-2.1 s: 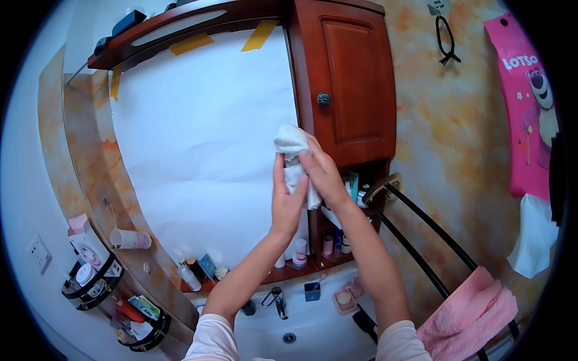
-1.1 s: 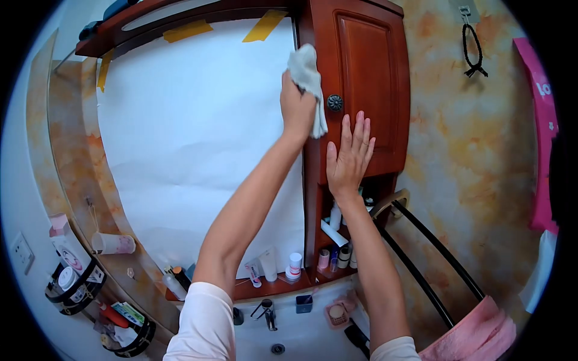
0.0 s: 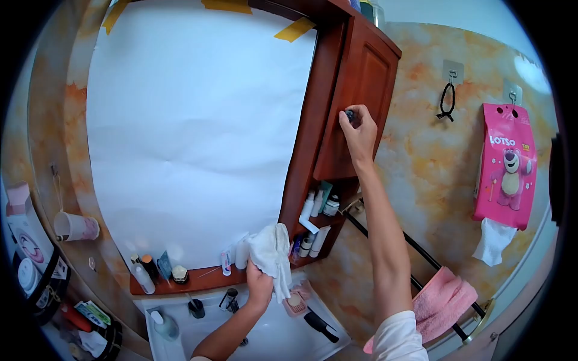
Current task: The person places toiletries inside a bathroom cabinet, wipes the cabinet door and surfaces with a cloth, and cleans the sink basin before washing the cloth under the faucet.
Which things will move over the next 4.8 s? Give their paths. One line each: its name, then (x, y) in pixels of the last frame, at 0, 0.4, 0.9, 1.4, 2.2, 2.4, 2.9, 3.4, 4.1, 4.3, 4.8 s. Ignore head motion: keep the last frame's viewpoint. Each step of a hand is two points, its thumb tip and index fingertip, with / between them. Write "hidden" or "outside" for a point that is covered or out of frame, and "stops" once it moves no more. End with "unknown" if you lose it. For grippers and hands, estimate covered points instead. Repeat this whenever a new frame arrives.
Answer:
white cleaning cloth: (271, 253) (270, 260) (270, 265) (276, 274) (269, 274) (268, 274) (257, 269) (257, 268) (256, 267) (254, 267) (271, 263)
red-brown wooden cabinet door: (364, 99) (357, 97) (356, 99) (355, 101) (355, 101) (355, 100) (379, 113) (390, 118) (357, 104) stops
left hand: (275, 257)/(267, 243) (274, 265)/(264, 249) (275, 272)/(268, 255) (280, 279)/(275, 264) (272, 281)/(268, 268) (270, 279)/(267, 267) (259, 274)/(257, 263) (259, 273)/(255, 262) (259, 271)/(255, 260) (257, 273)/(254, 260) (275, 266)/(270, 252)
right hand: (342, 113)/(349, 112) (337, 114)/(347, 106) (328, 120)/(346, 107) (371, 133)/(374, 122) (309, 158)/(334, 129) (310, 156)/(333, 128) (334, 169)/(357, 139) (348, 174)/(372, 148) (308, 164)/(323, 140) (297, 168)/(311, 147) (309, 183)/(324, 155)

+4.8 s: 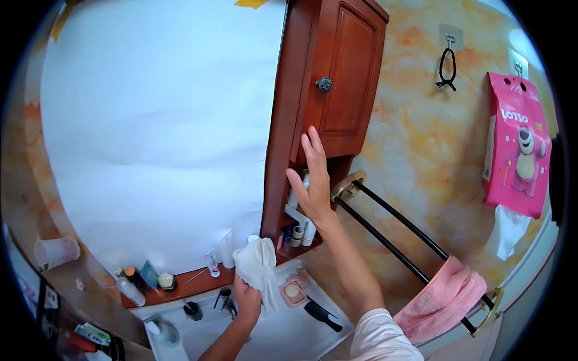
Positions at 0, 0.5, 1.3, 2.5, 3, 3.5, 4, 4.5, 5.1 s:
white cleaning cloth: (256, 265) (284, 223) (337, 77) (344, 98) (326, 91) (348, 108) (316, 111) (356, 92) (360, 25)
left hand: (261, 269)/(254, 253) (263, 224)/(279, 206) unknown
right hand: (289, 172)/(304, 137) (287, 235)/(289, 215) (340, 79)/(322, 67) (337, 97)/(334, 76) (326, 93)/(321, 75) (359, 95)/(366, 86) (318, 122)/(328, 96) (362, 88)/(376, 76) (369, 15)/(377, 11)

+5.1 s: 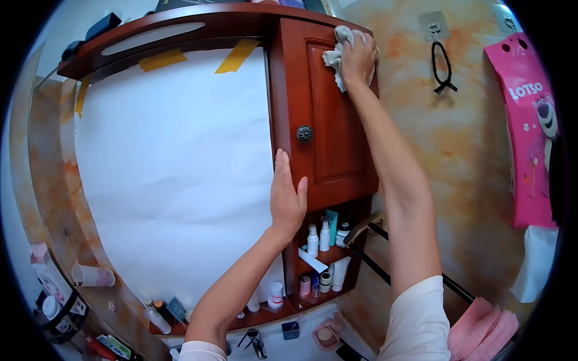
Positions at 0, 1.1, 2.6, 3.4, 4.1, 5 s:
white cleaning cloth: (340, 54) (307, 41) (194, 32) (117, 62) (196, 40) (138, 59)
right hand: (345, 41)/(351, 33) (319, 25)/(319, 13) (196, 12)/outside (136, 44)/(123, 38) (211, 25)/(204, 12) (153, 43)/(147, 34)

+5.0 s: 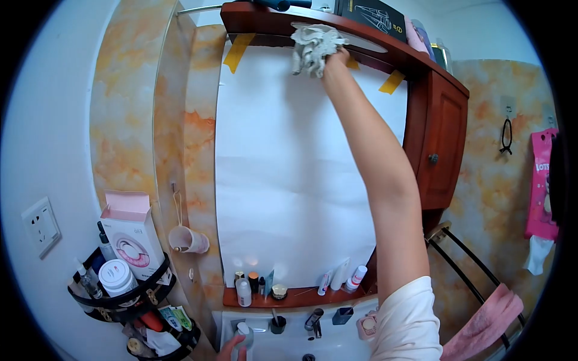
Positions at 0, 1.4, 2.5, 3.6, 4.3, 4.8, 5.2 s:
white cleaning cloth: (314, 47) (282, 51) (360, 269) (362, 308) (387, 228) (416, 126) (402, 194)
left hand: (244, 347)/(240, 337) (222, 338)/(216, 328) (346, 276)/(333, 264) (366, 308)/(344, 287) (317, 328)/(309, 298) (314, 321)/(314, 304) (312, 316)/(315, 304)
right hand: (336, 42)/(328, 29) (287, 33)/(275, 28) (394, 263)/(379, 242) (371, 311)/(369, 288) (390, 244)/(387, 228) (420, 134)/(414, 127) (408, 207)/(402, 198)

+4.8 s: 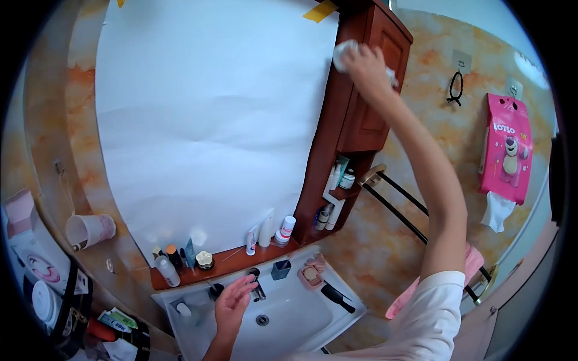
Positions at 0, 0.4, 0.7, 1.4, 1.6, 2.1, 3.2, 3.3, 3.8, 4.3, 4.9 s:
white cleaning cloth: (349, 57) (330, 134) (318, 175) (280, 258) (254, 267) (225, 277) (154, 281) (156, 288) (163, 300) (202, 288) (220, 285)
left hand: (249, 296)/(244, 276) (246, 290)/(245, 275) (246, 298)/(246, 284) (234, 320)/(235, 313) (229, 327)/(229, 320) (200, 325)/(198, 318) (149, 272)/(146, 267) (147, 276)/(147, 273) (146, 286)/(149, 283) (182, 291)/(186, 281) (204, 282)/(210, 276)
right hand: (353, 66)/(346, 58) (338, 149)/(330, 139) (327, 193)/(318, 181) (284, 265)/(281, 253) (261, 276)/(255, 264) (233, 285)/(226, 275) (238, 282)/(233, 266) (239, 283)/(233, 267) (241, 282)/(234, 266) (248, 285)/(243, 270) (311, 311)/(308, 300)

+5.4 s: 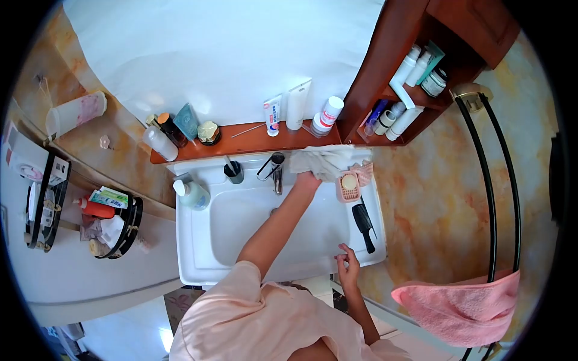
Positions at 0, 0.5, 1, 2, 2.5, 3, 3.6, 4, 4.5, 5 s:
white cleaning cloth: (321, 162) (296, 182) (308, 175) (357, 160) (361, 159) (344, 161) (315, 166) (289, 166) (248, 167) (208, 173)
left hand: (297, 150)/(308, 145) (285, 165)/(299, 158) (275, 172)/(277, 158) (257, 166)/(262, 150) (256, 166)/(262, 150) (256, 166)/(263, 151) (253, 167)/(262, 150) (245, 182)/(250, 165) (195, 226)/(184, 210) (197, 198)/(182, 186)
right hand: (339, 257)/(343, 246) (308, 198)/(321, 171) (319, 174)/(315, 167) (371, 150)/(365, 147) (380, 146)/(374, 143) (362, 154)/(356, 150) (328, 155)/(321, 149) (304, 156)/(297, 149) (255, 153)/(252, 147) (215, 159)/(211, 157)

